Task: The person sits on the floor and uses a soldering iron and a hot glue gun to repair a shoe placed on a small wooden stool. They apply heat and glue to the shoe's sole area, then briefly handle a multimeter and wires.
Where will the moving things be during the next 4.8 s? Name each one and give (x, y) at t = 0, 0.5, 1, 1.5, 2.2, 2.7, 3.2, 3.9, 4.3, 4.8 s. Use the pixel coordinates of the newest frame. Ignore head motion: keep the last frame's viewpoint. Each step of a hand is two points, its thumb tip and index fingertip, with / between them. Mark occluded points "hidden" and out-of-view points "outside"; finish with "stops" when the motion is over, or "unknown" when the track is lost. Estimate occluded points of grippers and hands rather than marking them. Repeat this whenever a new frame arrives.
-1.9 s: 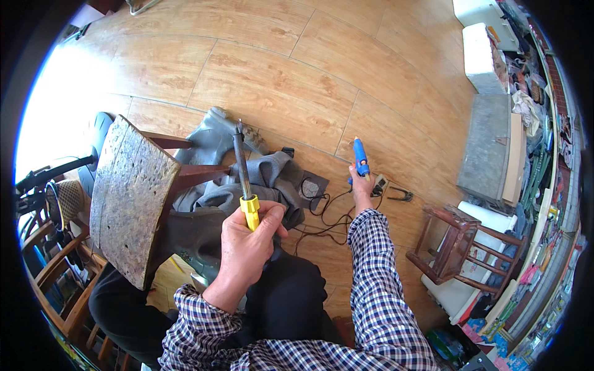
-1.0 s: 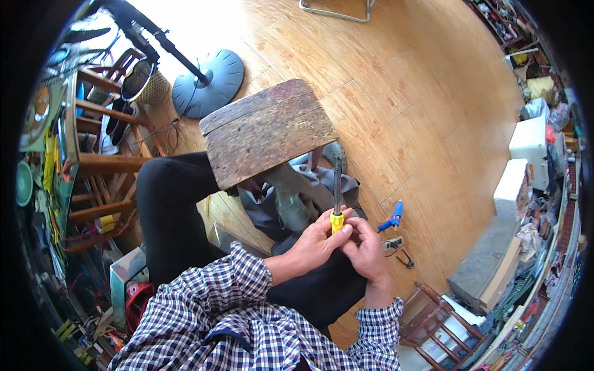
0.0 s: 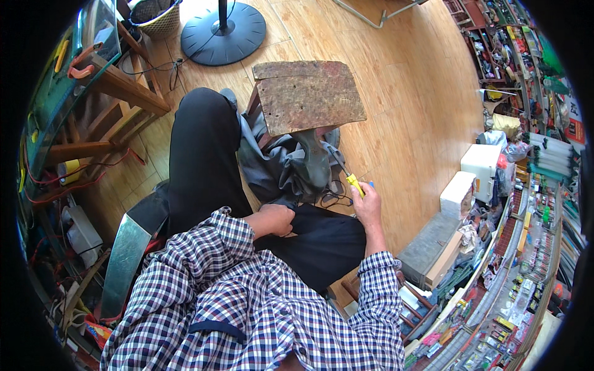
yellow-handled soldering iron: (351, 178) (347, 173) (340, 171) (343, 180) (339, 175) (340, 181) (333, 174) (341, 181) (341, 181) (338, 177)
right hand: (353, 188)/(356, 186) (351, 184)/(356, 183) (345, 181)/(350, 181) (348, 190)/(353, 190) (344, 185)/(348, 186) (346, 191)/(350, 192) (339, 184)/(342, 185) (346, 191)/(350, 191) (346, 191)/(350, 192) (343, 186)/(347, 187)

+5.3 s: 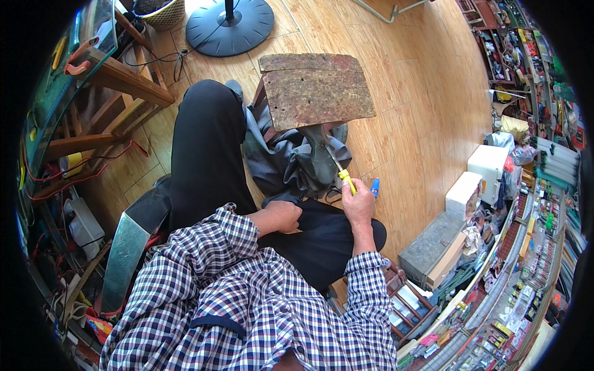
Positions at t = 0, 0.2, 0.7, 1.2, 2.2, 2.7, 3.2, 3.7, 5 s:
yellow-handled soldering iron: (342, 172) (343, 171) (341, 171) (403, 187) (358, 238) (356, 233) (356, 233) hidden hidden
left hand: (296, 227)/(292, 219) (296, 226)/(292, 218) (294, 226)/(292, 219) (291, 225)/(291, 213) (234, 209)/(229, 201) (229, 219)/(218, 207) (243, 206)/(238, 201) (286, 198)/(281, 188) (96, 294)/(99, 292)
right hand: (346, 183)/(350, 183) (346, 181)/(351, 181) (347, 182)/(351, 181) (400, 200)/(403, 201) (348, 240)/(344, 241) (344, 237)/(346, 238) (344, 238)/(344, 243) (386, 211)/(386, 212) (223, 173)/(225, 170)

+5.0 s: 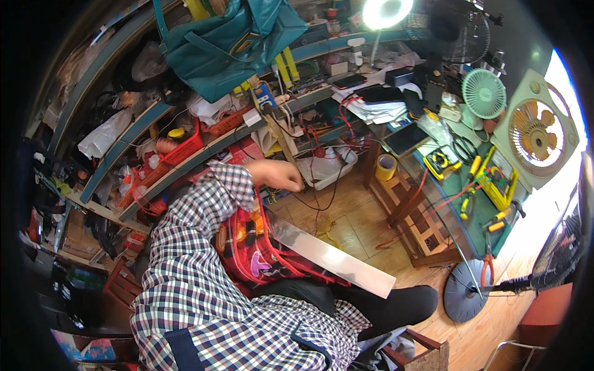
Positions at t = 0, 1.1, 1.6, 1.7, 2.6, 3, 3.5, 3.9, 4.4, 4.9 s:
dark grey rubber patch: hidden hidden hidden hidden (390, 262) (410, 270) (416, 276) (415, 270) (413, 258) (407, 262)
left hand: (296, 189)/(293, 188) (247, 157)/(242, 146) (239, 153)/(239, 156) (242, 153)/(241, 153) (392, 259)/(400, 253) (412, 267)/(416, 260) (411, 265)/(416, 260) (407, 275)/(411, 269) (411, 262)/(408, 259) (404, 265)/(404, 260)
right hand: (389, 337)/(388, 337) (396, 340)/(397, 340) (393, 348)/(395, 347) (392, 358)/(394, 357) (440, 320)/(449, 317) (412, 274)/(415, 268) (417, 277)/(423, 274) (417, 274)/(430, 267) (444, 240)/(454, 231) (471, 157)/(468, 150)

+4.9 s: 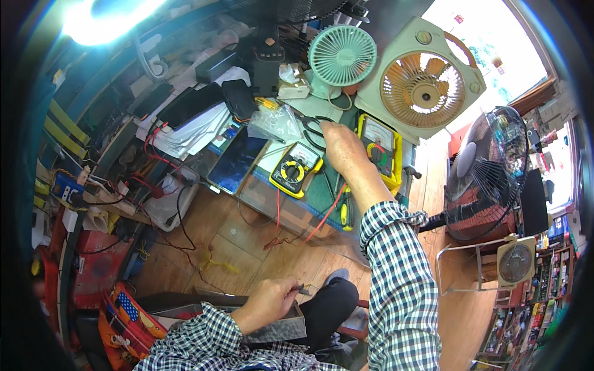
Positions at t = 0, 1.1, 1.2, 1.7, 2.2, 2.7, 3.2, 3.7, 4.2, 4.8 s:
black scissors: (314, 128) (350, 277) (335, 302) (320, 312) (321, 307) (319, 301) (319, 301) (340, 316) (363, 341) (358, 365)
dark grey rubber patch: (302, 288) (300, 268) (305, 266) (312, 264) (313, 265) (312, 260) (314, 261) (284, 249) hidden hidden
left hand: (300, 293)/(297, 288) (291, 261)/(299, 266) (291, 259)/(302, 264) (298, 259)/(314, 262) (297, 258)/(317, 262) (293, 256)/(315, 259) (296, 257)/(316, 259) (277, 244)/(273, 250) (222, 138)/(215, 142) (350, 350)/(348, 349)
right hand: (333, 137)/(328, 129) (343, 293)/(347, 271) (328, 321)/(324, 304) (323, 321)/(310, 317) (318, 312)/(308, 309) (314, 307)/(307, 304) (312, 306)/(310, 310) (337, 325)/(330, 321) (357, 345)/(353, 338) (347, 364)/(351, 360)

